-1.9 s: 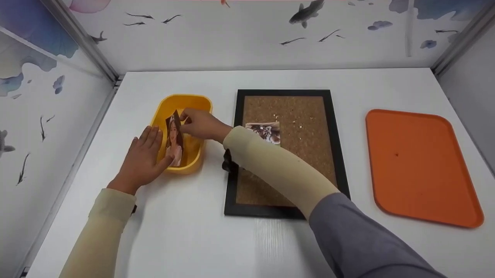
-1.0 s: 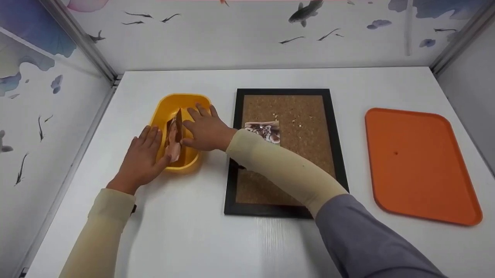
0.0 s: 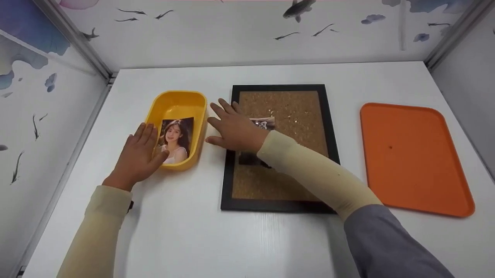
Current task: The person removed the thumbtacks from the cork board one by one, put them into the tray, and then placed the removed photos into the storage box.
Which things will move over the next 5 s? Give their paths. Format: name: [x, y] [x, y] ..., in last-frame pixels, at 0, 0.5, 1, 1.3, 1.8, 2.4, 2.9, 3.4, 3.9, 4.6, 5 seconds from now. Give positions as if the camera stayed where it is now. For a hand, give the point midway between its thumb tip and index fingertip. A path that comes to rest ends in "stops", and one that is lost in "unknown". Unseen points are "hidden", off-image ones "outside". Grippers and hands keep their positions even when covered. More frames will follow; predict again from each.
left hand: [167, 140] [167, 141] [168, 141] [180, 135] [254, 156] [264, 161] [264, 163] unknown
right hand: [211, 131] [239, 134] [270, 133] [276, 132] [276, 127] [268, 127] [263, 125] stops

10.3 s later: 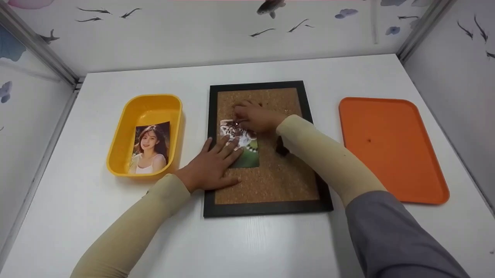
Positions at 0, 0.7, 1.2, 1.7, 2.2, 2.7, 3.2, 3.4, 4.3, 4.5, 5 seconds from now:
gold thumbtack: hidden hidden hidden [240, 124] [239, 125] [239, 125] [239, 123] [244, 123] [271, 128] [276, 130] [293, 132]
right hand: [241, 125] [242, 127] [243, 127] [245, 126] [243, 128] [243, 128] [244, 127] [247, 127] [270, 128] [277, 130] [298, 134]

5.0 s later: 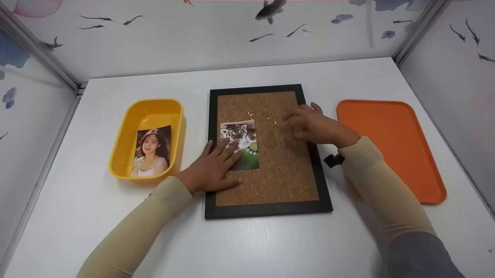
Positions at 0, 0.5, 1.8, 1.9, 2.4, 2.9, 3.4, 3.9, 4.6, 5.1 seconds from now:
gold thumbtack: [292, 134] [308, 136] [362, 137] [363, 138] [366, 139] [366, 141] [367, 143] stops
right hand: [297, 136] [309, 138] [363, 140] [364, 139] [370, 141] [368, 138] [369, 142] [373, 145] stops

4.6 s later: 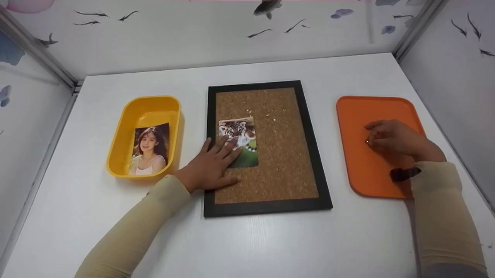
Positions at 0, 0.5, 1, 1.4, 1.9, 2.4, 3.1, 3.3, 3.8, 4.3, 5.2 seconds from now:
right hand: [372, 144] [371, 143] [362, 143] [345, 144] [326, 141] [306, 138] [282, 136] [276, 135] [265, 138] [261, 140] [259, 137]

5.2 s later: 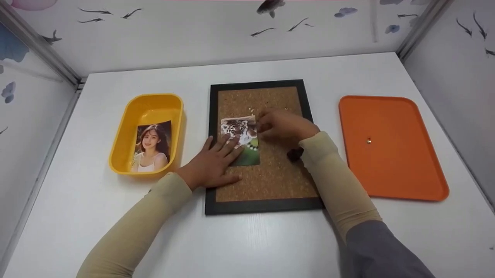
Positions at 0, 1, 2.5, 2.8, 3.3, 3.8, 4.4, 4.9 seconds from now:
right hand: [261, 136] [259, 130] [250, 124] [253, 124] [252, 124] [252, 127] [256, 122] [256, 121]

